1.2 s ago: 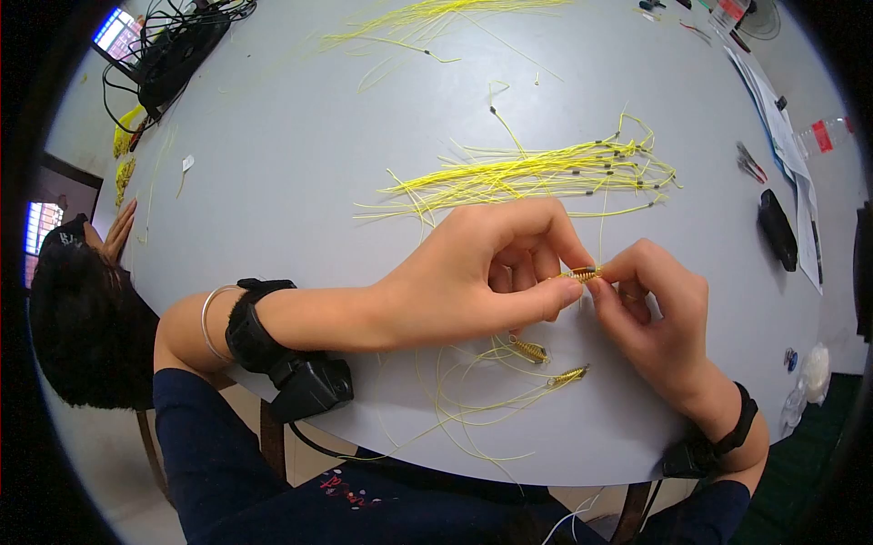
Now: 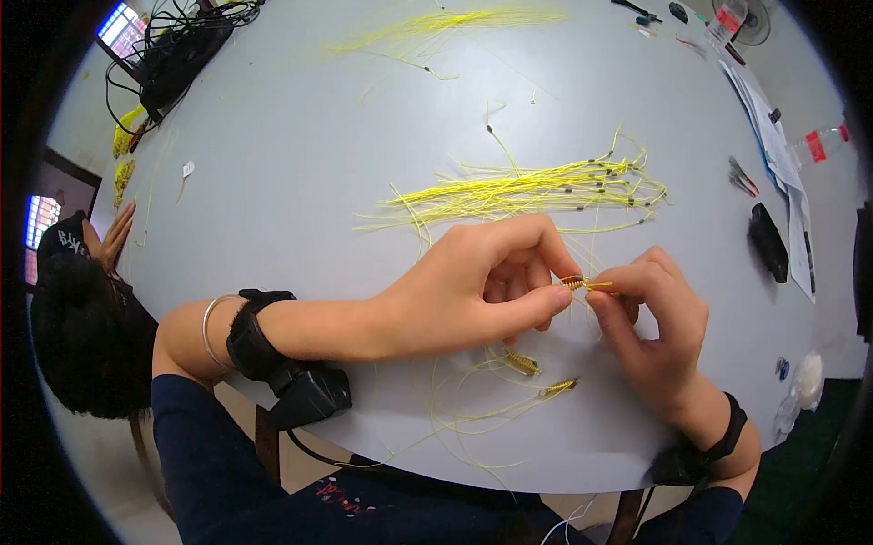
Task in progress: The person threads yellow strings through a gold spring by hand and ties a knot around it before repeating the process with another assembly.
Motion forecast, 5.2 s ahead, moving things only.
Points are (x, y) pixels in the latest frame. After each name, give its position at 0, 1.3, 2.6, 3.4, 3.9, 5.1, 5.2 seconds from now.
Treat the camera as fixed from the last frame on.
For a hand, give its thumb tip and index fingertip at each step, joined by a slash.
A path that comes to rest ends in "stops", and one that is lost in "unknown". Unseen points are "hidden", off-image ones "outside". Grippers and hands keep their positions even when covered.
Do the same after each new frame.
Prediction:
gold spring threaded with yellow strings: (573, 282) (572, 301) (581, 292) (576, 324) (577, 319) (572, 277) (572, 274)
left hand: (559, 304)/(562, 284) (567, 326)/(547, 304) (565, 310)/(560, 282) (560, 304)/(561, 287) (562, 308)/(567, 263) (533, 222)/(573, 226) (545, 238)/(584, 205)
right hand: (594, 294)/(604, 292) (600, 292)/(615, 298) (587, 303)/(591, 296) (584, 314)/(586, 319) (587, 308)/(590, 314) (591, 315)/(598, 281) (590, 316)/(596, 278)

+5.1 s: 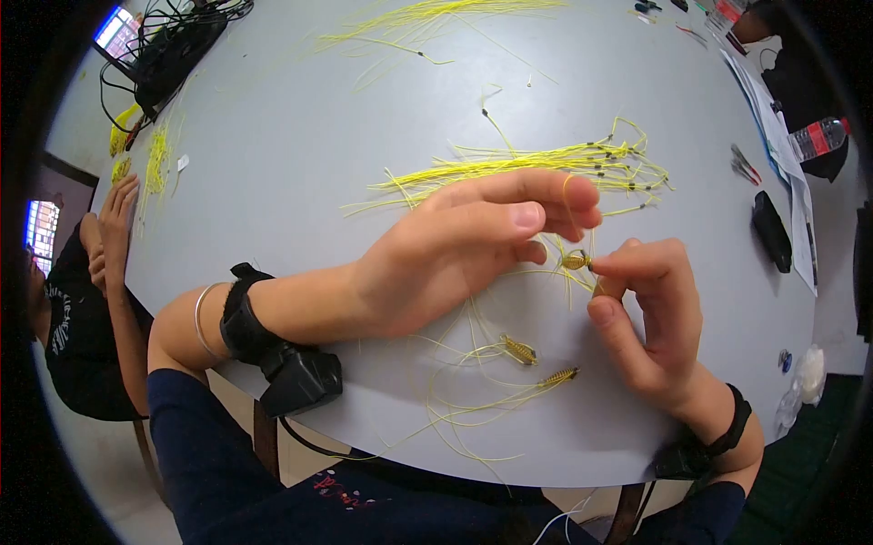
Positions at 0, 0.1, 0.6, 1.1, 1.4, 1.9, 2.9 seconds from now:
gold spring threaded with yellow strings: (574, 259) (574, 256) (563, 269) (560, 280) (533, 289) (528, 295) (506, 283)
left hand: (532, 198)/(575, 205) (545, 215)/(586, 184) (563, 286)/(591, 202) (560, 297)/(587, 242) (557, 312)/(592, 266) (567, 331)/(581, 290) (558, 304)/(568, 297)
right hand: (595, 300)/(602, 264) (593, 301)/(600, 261) (589, 313)/(580, 271) (609, 289)/(615, 283) (611, 286)/(616, 281) (612, 289)/(622, 281) (595, 312)/(614, 299)

